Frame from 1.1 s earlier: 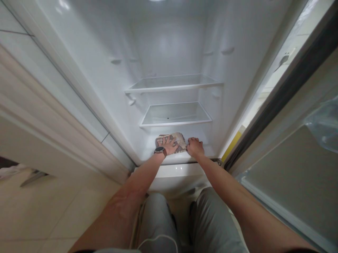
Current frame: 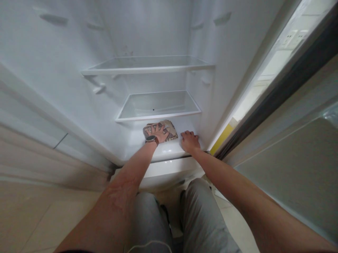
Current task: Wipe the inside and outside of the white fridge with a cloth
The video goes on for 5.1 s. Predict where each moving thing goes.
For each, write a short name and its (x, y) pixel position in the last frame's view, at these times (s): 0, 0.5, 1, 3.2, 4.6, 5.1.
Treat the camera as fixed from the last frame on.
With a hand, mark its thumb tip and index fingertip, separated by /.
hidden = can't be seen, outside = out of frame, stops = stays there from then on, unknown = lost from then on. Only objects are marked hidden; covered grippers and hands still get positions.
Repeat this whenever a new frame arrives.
brown and beige patterned cloth: (161, 131) (162, 126) (162, 122) hidden (166, 131) (169, 119)

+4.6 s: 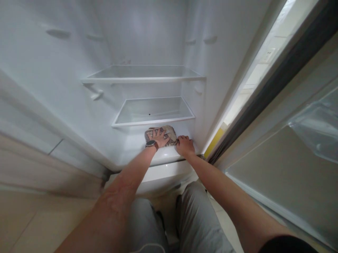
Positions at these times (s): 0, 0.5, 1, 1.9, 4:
brown and beige patterned cloth: (162, 136) (165, 124) (168, 125) (174, 139) (174, 124)
left hand: (169, 137)/(165, 130) (173, 125)/(171, 123) (175, 128)/(171, 123) (176, 143)/(177, 135) (142, 147)/(142, 140)
right hand: (179, 143)/(178, 140) (177, 144)/(176, 141) (178, 143)/(177, 141) (177, 142)/(177, 140) (168, 125)/(169, 122)

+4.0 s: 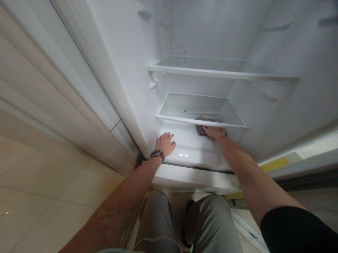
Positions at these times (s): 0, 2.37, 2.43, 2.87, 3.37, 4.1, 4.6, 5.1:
brown and beige patterned cloth: (210, 126) hidden hidden (208, 138) (208, 148) (205, 136) (202, 130) (199, 125)

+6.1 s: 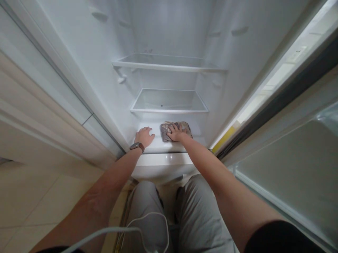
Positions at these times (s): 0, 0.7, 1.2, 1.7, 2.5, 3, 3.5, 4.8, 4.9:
brown and beige patterned cloth: (175, 131) (169, 115) (169, 117) (169, 130) (166, 130) (158, 117) hidden (154, 129) (154, 129)
left hand: (152, 134)/(152, 129) (152, 135)/(153, 130) (152, 135)/(153, 130) (151, 131)/(152, 130) (151, 129)/(151, 128) (152, 131)/(150, 124) (151, 130)/(148, 123) (153, 132)/(153, 126) (153, 133)/(153, 127)
right hand: (166, 133)/(169, 127) (162, 116)/(164, 113) (160, 118)/(164, 113) (159, 132)/(161, 126) (155, 133)/(158, 127) (148, 119)/(151, 115) unknown

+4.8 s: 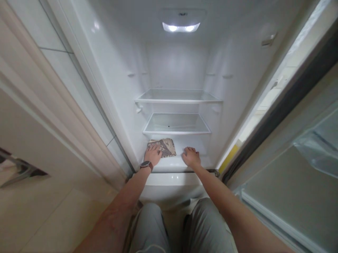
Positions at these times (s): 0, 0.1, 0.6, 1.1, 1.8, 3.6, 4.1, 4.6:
brown and beige patterned cloth: (162, 148) (162, 148) (162, 155) (161, 153) (156, 115) hidden (161, 120) hidden
left hand: (161, 151)/(161, 145) (161, 152)/(161, 146) (163, 161)/(161, 155) (163, 160)/(165, 152) (156, 128)/(155, 121) unknown

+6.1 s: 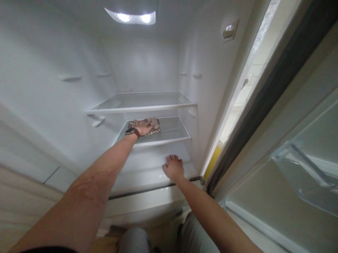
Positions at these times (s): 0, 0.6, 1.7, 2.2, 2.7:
brown and beige patterned cloth: (145, 126) (146, 135) hidden hidden (155, 131)
left hand: (154, 127)/(152, 122) (156, 135)/(152, 129) unknown

